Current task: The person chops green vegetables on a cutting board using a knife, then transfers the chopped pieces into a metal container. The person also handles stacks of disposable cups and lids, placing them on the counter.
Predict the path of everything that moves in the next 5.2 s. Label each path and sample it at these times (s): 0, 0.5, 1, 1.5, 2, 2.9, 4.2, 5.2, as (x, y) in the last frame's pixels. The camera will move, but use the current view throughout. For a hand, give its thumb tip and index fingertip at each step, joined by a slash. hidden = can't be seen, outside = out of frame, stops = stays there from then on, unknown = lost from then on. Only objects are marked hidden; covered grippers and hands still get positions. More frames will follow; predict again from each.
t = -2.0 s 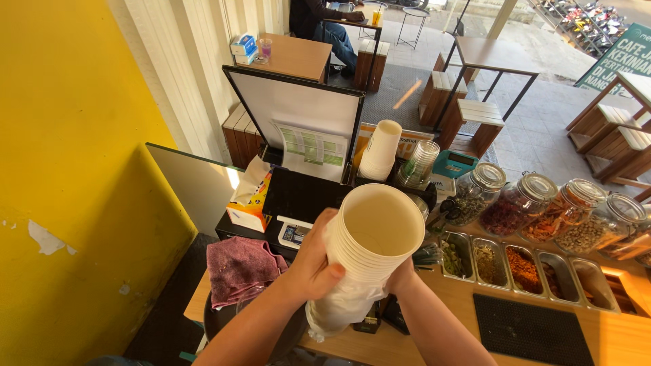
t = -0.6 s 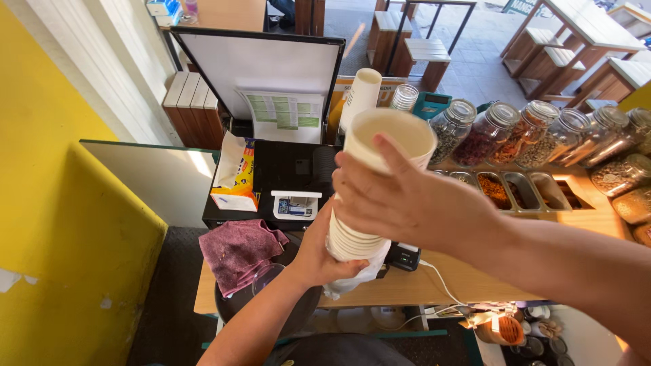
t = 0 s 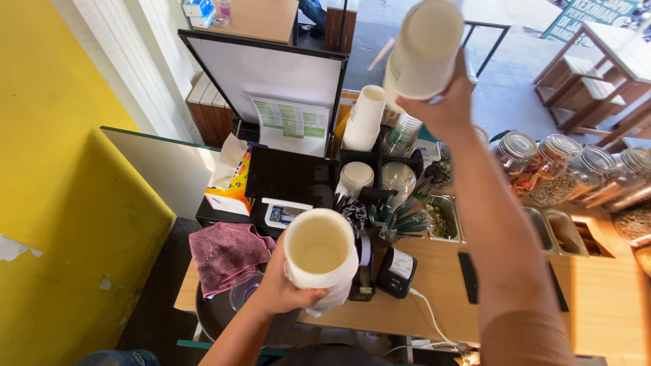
plastic-wrapped sleeve of white paper cups: (321, 262) (319, 264) (334, 273) (330, 273) (332, 279) (332, 269) (333, 276) (333, 266)
short stack of white paper cups: (425, 49) (375, 72) (378, 80) stops
short stack of white paper cups: hidden hidden (341, 233) (331, 208) (340, 227) (395, 50) (388, 61) (388, 61)
short stack of white paper cups: hidden hidden hidden hidden hidden (328, 252) (347, 229) (401, 39)
left hand: (323, 292)/(308, 222) (329, 299)/(298, 236) (343, 276)/(326, 211) (335, 289)/(326, 220) (338, 290)/(331, 228) (335, 292)/(299, 227) (336, 285)/(329, 228) (343, 296)/(320, 238)
right hand: (396, 98)/(434, 36) (357, 108)/(379, 80) (374, 281)/(324, 207) (395, 248)/(389, 164) (376, 261)/(363, 188) (376, 82)/(393, 62) (366, 272)/(369, 207) (390, 78)/(413, 53)

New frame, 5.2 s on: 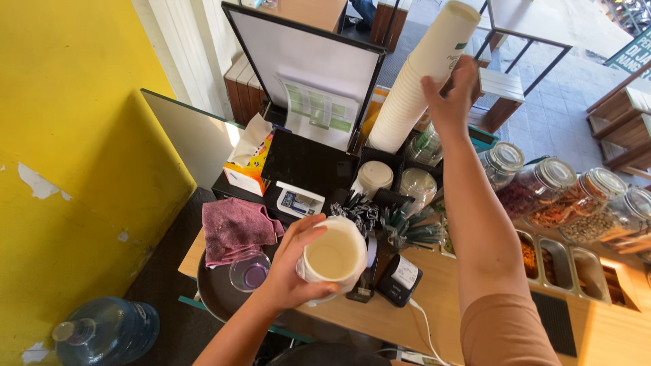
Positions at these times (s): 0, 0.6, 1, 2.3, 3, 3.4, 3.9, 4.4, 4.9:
plastic-wrapped sleeve of white paper cups: (332, 258) (341, 261) (335, 267) (328, 254) (260, 343) outside outside outside (254, 354)
left hand: (336, 290)/(323, 229) (358, 284)/(366, 250) (312, 319)/(317, 269) (329, 267)/(309, 249) (207, 351)/(207, 319) outside outside outside outside
right hand: (426, 79)/(457, 55) (330, 301)/(358, 220) (347, 278)/(361, 255) outside outside/(315, 362) outside outside outside outside

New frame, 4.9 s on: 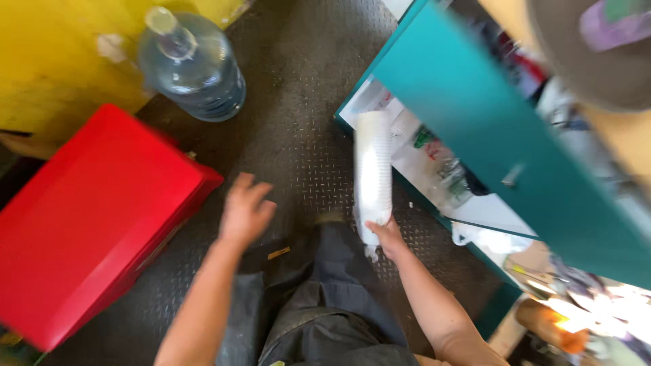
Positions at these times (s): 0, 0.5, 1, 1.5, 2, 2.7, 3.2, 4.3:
plastic-wrapped sleeve of white paper cups: (373, 175) (379, 128) (390, 108) (388, 117) stops
green-printed sleeve of clear plastic cups: (424, 137) (424, 137) (424, 137) (424, 137) (424, 137) (424, 137) (424, 137) (412, 148)
left hand: (271, 206)/(267, 186) (219, 190)/(199, 164) (218, 188)/(198, 163) (219, 186)/(199, 162) (221, 185)/(200, 168) (298, 209)/(298, 192) (314, 217)/(318, 206) (303, 209)/(307, 201)
right hand: (368, 223)/(374, 210) (367, 144)/(367, 146) (363, 133)/(380, 133) (359, 158)/(376, 159) (362, 203)/(372, 200) (392, 166)/(392, 162) (417, 147)/(426, 142) (395, 160)/(406, 163)

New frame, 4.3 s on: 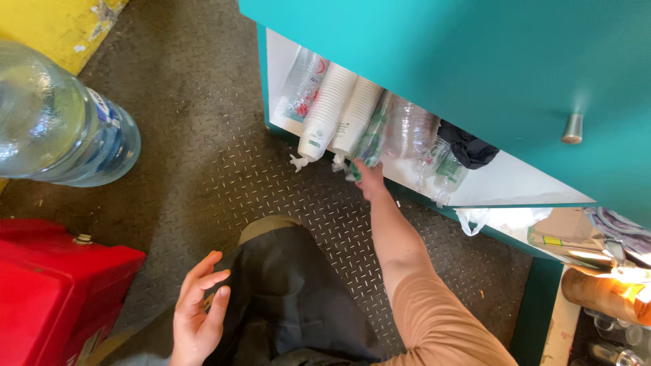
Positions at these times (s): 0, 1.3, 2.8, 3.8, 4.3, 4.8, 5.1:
plastic-wrapped sleeve of white paper cups: (327, 112) (327, 112) (320, 81) (279, 55) (279, 55) hidden hidden
green-printed sleeve of clear plastic cups: (371, 137) (268, 204) (262, 221) (227, 280) outside hidden hidden
left hand: (226, 289)/(226, 274) (277, 258)/(255, 215) (265, 279)/(248, 232) (220, 355)/(205, 286) outside unknown
right hand: (356, 159)/(372, 158) (384, 177)/(394, 172) (309, 135)/(316, 125) (243, 238)/(245, 204) outside unknown

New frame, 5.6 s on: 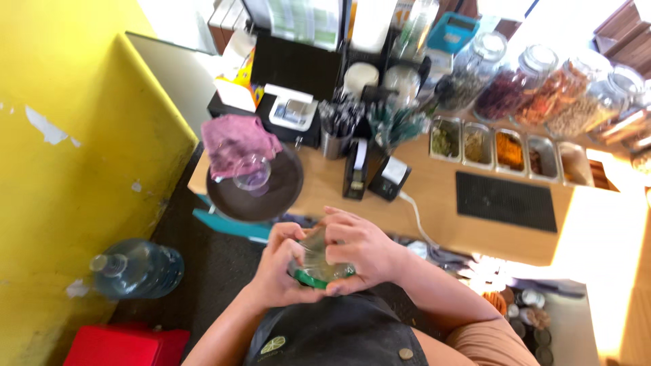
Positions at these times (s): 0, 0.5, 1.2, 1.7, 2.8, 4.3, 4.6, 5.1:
green-printed sleeve of clear plastic cups: (320, 259) (337, 163) (339, 112) (339, 133) (349, 122) (353, 112) (342, 126) (343, 132)
short stack of clear plastic cups: hidden hidden hidden hidden hidden (369, 89) (359, 99) (440, 14)
left hand: (324, 289)/(299, 259) (346, 175)/(309, 146) (333, 144)/(314, 107) (341, 156)/(329, 138) (351, 148)/(325, 131) (365, 147)/(356, 83) (358, 149)/(356, 89) (342, 156)/(334, 98)
right hand: (328, 292)/(336, 261) (349, 157)/(342, 138) (349, 122)/(341, 101) (343, 145)/(363, 146) (352, 117)/(381, 125) (346, 136)/(329, 101) (366, 112)/(334, 86) (437, 58)/outside

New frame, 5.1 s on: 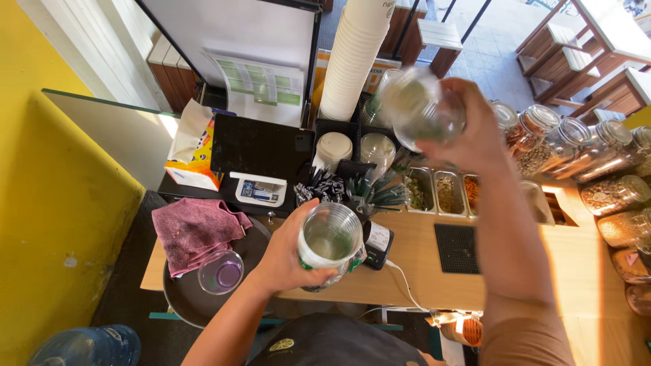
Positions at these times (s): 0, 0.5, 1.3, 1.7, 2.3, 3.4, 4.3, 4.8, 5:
green-printed sleeve of clear plastic cups: (331, 244) (331, 256) (355, 254) (331, 250) (328, 245) (321, 243) (330, 257) (320, 247) (317, 248)
short stack of clear plastic cups: (422, 110) (396, 72) (394, 82) stops
short stack of clear plastic cups: hidden hidden (378, 232) (356, 232) (383, 205) (393, 64) stops
short stack of clear plastic cups: hidden hidden hidden hidden hidden hidden (359, 223) (385, 144) (445, 37)
left hand: (332, 274)/(315, 203) (341, 289)/(313, 223) (361, 277)/(350, 210) (338, 279)/(341, 218) (327, 269)/(331, 208) (328, 270)/(298, 213) (328, 284)/(315, 215) (324, 275)/(300, 218) (324, 275)/(293, 220)
right hand: (421, 151)/(444, 91) (383, 90)/(400, 82) (378, 268)/(348, 216) (361, 279)/(332, 215) (404, 254)/(394, 191) (396, 99)/(423, 83) (376, 246)/(359, 198) (398, 174)/(415, 120) (436, 55)/(452, 28)

